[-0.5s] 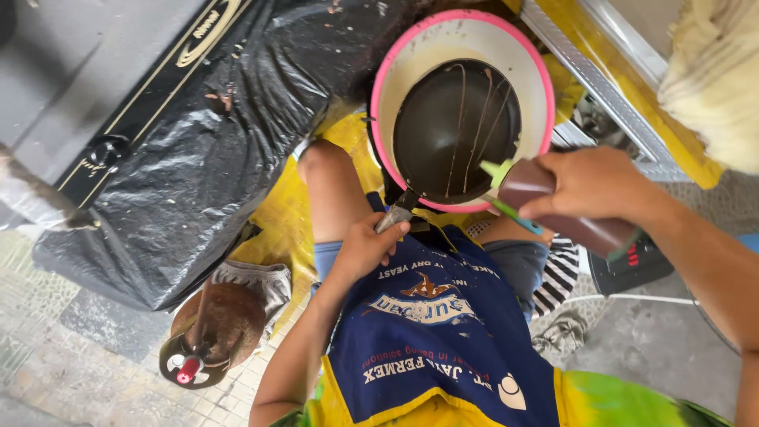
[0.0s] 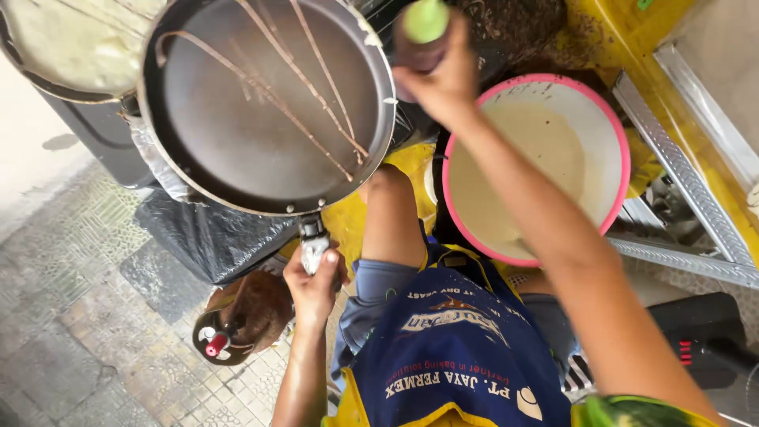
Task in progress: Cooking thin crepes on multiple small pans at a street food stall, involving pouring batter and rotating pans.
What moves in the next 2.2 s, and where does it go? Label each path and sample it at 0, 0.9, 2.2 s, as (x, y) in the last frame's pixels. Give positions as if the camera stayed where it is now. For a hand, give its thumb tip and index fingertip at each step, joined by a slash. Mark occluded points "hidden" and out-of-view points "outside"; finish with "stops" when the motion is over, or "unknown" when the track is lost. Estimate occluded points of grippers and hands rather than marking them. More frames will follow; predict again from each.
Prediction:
small black frying pan: (268, 101) (520, 170) (542, 119)
chocolate squeeze bottle with green cap: (422, 45) (397, 54) (397, 54)
ladle with green handle: hidden (614, 229) (614, 194)
left hand: (335, 253)/(336, 249) (451, 227)/(430, 217) (491, 214)/(490, 223)
right hand: (400, 66)/(451, 12) (654, 265)/(654, 266) (671, 289)/(679, 266)

